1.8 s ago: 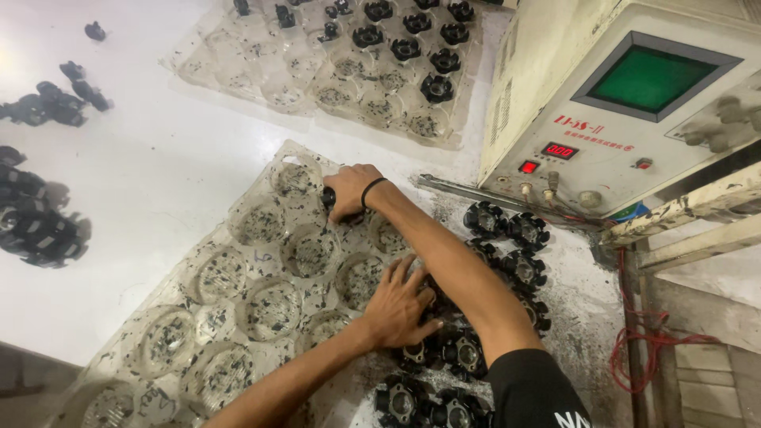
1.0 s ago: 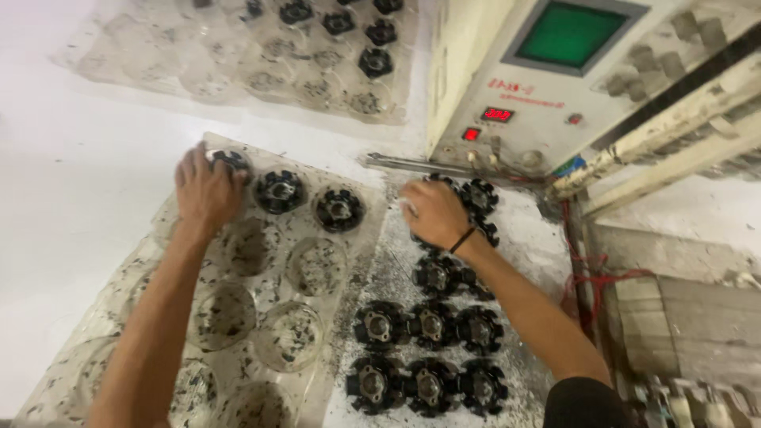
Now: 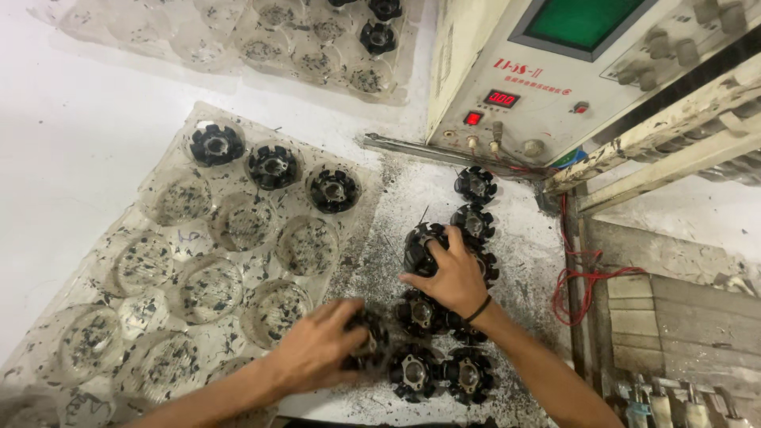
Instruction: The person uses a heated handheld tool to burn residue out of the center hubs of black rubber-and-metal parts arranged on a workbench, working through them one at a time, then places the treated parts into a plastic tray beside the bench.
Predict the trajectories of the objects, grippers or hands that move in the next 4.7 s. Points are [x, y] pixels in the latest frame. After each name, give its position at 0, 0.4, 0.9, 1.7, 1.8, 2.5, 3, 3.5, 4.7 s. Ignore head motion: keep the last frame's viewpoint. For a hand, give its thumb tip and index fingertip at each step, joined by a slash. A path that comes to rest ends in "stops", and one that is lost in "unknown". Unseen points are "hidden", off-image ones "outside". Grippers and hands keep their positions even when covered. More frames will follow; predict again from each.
black stator core: [364, 341] [181, 191] [219, 161] stops
black stator core: [428, 246] [367, 215] [228, 215] [275, 186] stops
black stator core: [423, 259] [365, 233] [334, 207] stops
black stator core: [357, 331] [172, 184] [143, 258] [183, 217] stops
black stator core: [415, 372] [415, 372] [415, 372] [415, 372] [415, 372] [431, 381] [310, 264] stops
black stator core: [420, 313] [420, 313] [420, 313] [420, 313] [420, 313] [423, 367] [302, 259] [147, 274] [135, 288]
black stator core: hidden hidden hidden hidden hidden [475, 272] [431, 233] [286, 326] [275, 340]
black stator core: [476, 184] [476, 184] [476, 184] [474, 182] [485, 190] [479, 261] [434, 223] [290, 307] [350, 111]
left hand: [369, 372]/[360, 330] [211, 204]/[182, 188] [181, 259]/[148, 270] [243, 232]/[199, 205] [308, 254]/[313, 252] [418, 412]/[425, 376] [328, 295]/[299, 267] [192, 285]/[150, 284] [221, 335]/[203, 301]
right hand: [404, 280]/[431, 245] [351, 258]/[355, 209] [231, 263]/[244, 221] [457, 196]/[474, 190] [464, 204]/[481, 193] [454, 286]/[477, 268] [418, 257]/[428, 230] [289, 369]/[280, 323] [313, 137]/[341, 118]

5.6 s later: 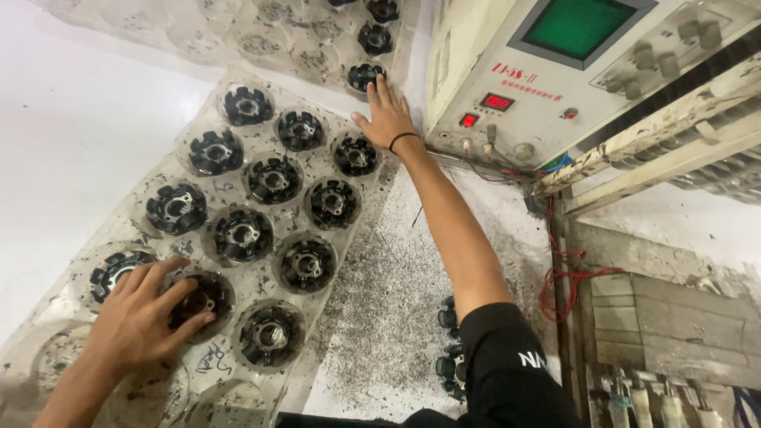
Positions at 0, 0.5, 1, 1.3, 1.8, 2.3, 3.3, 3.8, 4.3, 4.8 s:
black stator core: [196, 302] [197, 303] [197, 303] [195, 304] [278, 328] [294, 331] outside stops
black stator core: [270, 334] [270, 334] [270, 334] [270, 334] [291, 340] [305, 336] [269, 34] [261, 17] stops
black stator core: [451, 315] [461, 315] [459, 368] [440, 319] [317, 54] [332, 26] [325, 21] stops
black stator core: [452, 371] [452, 371] [459, 381] [441, 328] [315, 64] [312, 56] stops
clear plastic tray: [321, 42] [321, 42] [321, 42] [321, 42] [321, 42] [321, 42] [321, 42] [321, 42] [321, 42] outside
left hand: [212, 317]/[196, 283] [339, 341]/[340, 314] [394, 375]/[404, 370] [226, 322]/[190, 310] [313, 360]/[284, 333] [292, 332]/[288, 325] [306, 12]/outside [89, 124]/[30, 61] unknown
right hand: [344, 107]/[365, 67] [497, 340]/[444, 328] [455, 408]/[440, 360] [431, 347]/[426, 301] [301, 78]/[313, 30] [299, 23]/outside [383, 163]/[382, 136] [384, 164]/[393, 134] [352, 136]/[362, 123] [339, 67]/[341, 71]

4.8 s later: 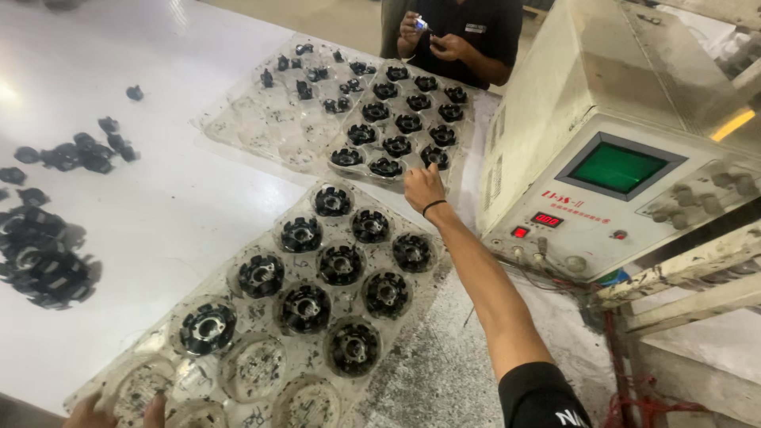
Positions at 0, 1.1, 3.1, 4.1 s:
black stator core: [332, 201] [332, 201] [370, 153] [399, 89]
black stator core: [370, 226] [370, 226] [400, 168] [424, 107]
black stator core: [413, 252] [413, 252] [441, 195] [453, 126]
black stator core: [301, 234] [301, 234] [332, 191] [375, 103]
black stator core: [340, 264] hidden [356, 213] [403, 125]
black stator core: [385, 294] [385, 294] [392, 238] [431, 146]
black stator core: [260, 276] [260, 276] [280, 206] [348, 122]
black stator core: [304, 308] [304, 308] [303, 238] [377, 144]
black stator core: [353, 347] [353, 347] [338, 273] [408, 169]
black stator core: [207, 328] [207, 328] [220, 191] [314, 136]
clear plastic tray: [283, 331] [283, 331] [265, 235] [356, 149]
clear plastic tray: [407, 125] [415, 126] [420, 111] [420, 111]
right hand: [406, 182]/[407, 184] [411, 161]/[415, 169] [417, 157]/[428, 150] [434, 148]/[451, 136]

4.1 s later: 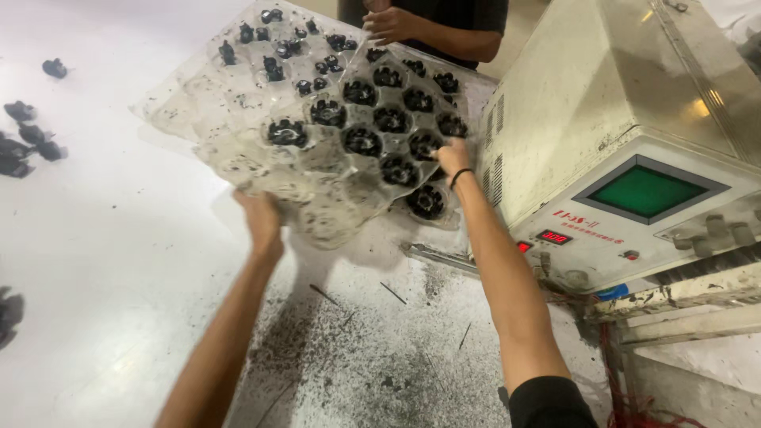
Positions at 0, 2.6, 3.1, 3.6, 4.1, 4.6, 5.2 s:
black stator core: [388, 77] [355, 65] hidden hidden hidden hidden hidden
black stator core: [417, 100] [400, 81] [400, 81] hidden hidden hidden hidden
black stator core: [451, 124] [439, 99] [439, 99] hidden hidden hidden hidden
black stator core: [424, 145] [432, 121] [432, 121] [432, 121] hidden hidden hidden
black stator core: [361, 140] [380, 132] [380, 132] [380, 132] hidden hidden hidden
black stator core: [398, 171] [424, 150] [424, 150] [424, 150] hidden hidden hidden
black stator core: [287, 133] [315, 145] [315, 145] [315, 145] [315, 145] [315, 145] hidden
clear plastic tray: [339, 152] [351, 149] [364, 175] [420, 250] stops
black stator core: hidden outside [251, 269] [420, 313] [484, 335] [498, 333] [498, 333]
black stator core: hidden outside [244, 283] [411, 320] outside [507, 397] [506, 382]
black stator core: hidden outside [237, 294] [395, 318] hidden hidden outside
black stator core: hidden outside [226, 322] [372, 313] [397, 315] [386, 316] [403, 314]
black stator core: hidden outside [220, 336] hidden hidden hidden hidden
black stator core: hidden outside [214, 346] [359, 322] [341, 324] stops
left hand: [264, 185]/[245, 170] [34, 282]/outside [268, 306]/[255, 270] [381, 346]/[365, 298] outside [438, 341]/[431, 301] [414, 338]/[402, 312]
right hand: [427, 147]/[446, 132] [384, 221]/[367, 195] [372, 243]/[361, 212] [410, 344]/[425, 322] [480, 370]/[492, 351] outside/[510, 402] outside

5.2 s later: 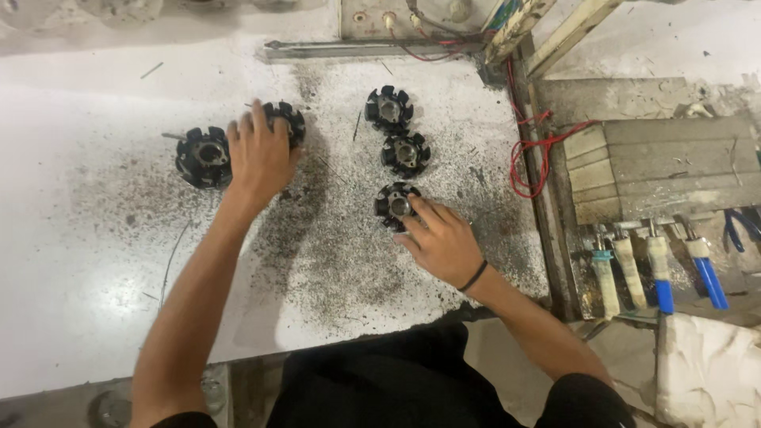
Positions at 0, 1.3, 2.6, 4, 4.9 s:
black stator core: [400, 207] [422, 201] stops
black stator core: [281, 126] [329, 137] stops
black stator core: [207, 157] [234, 181] [365, 242] stops
soldering iron with teal collar: [605, 277] [605, 277] [601, 276] [508, 262] [496, 238]
left hand: [304, 148]/[279, 126] [264, 203]/[244, 192] unknown
right hand: [398, 245]/[408, 219] [354, 236]/[358, 207] [599, 288]/[617, 288] [492, 252]/[488, 238] [479, 234]/[480, 213]

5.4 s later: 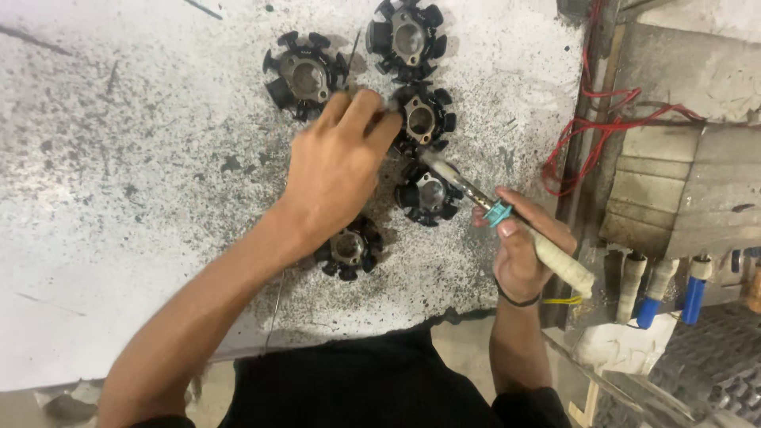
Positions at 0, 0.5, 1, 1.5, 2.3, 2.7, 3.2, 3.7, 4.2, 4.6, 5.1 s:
soldering iron with teal collar: [521, 231] [510, 213] [553, 189] [512, 126] [531, 141] [424, 160] [411, 161] [407, 175] [406, 170] [392, 174] [504, 127]
left hand: [373, 120]/[399, 105] [381, 147]/[391, 136] [382, 145]/[396, 140] [356, 66]/[367, 55] [284, 71]/[299, 69] [266, 124]/[272, 100] [275, 123]/[276, 100] [278, 119]/[281, 101] [286, 121]/[287, 101] [278, 106]/[284, 94] outside
right hand: [510, 228]/[507, 194] [490, 198]/[493, 167] [528, 175]/[521, 144] [497, 115]/[493, 85] [497, 125]/[495, 95] [404, 156]/[406, 121] [384, 149]/[393, 118] [386, 162]/[398, 131] [384, 163]/[397, 129] [368, 162]/[376, 128] [489, 114]/[482, 88]

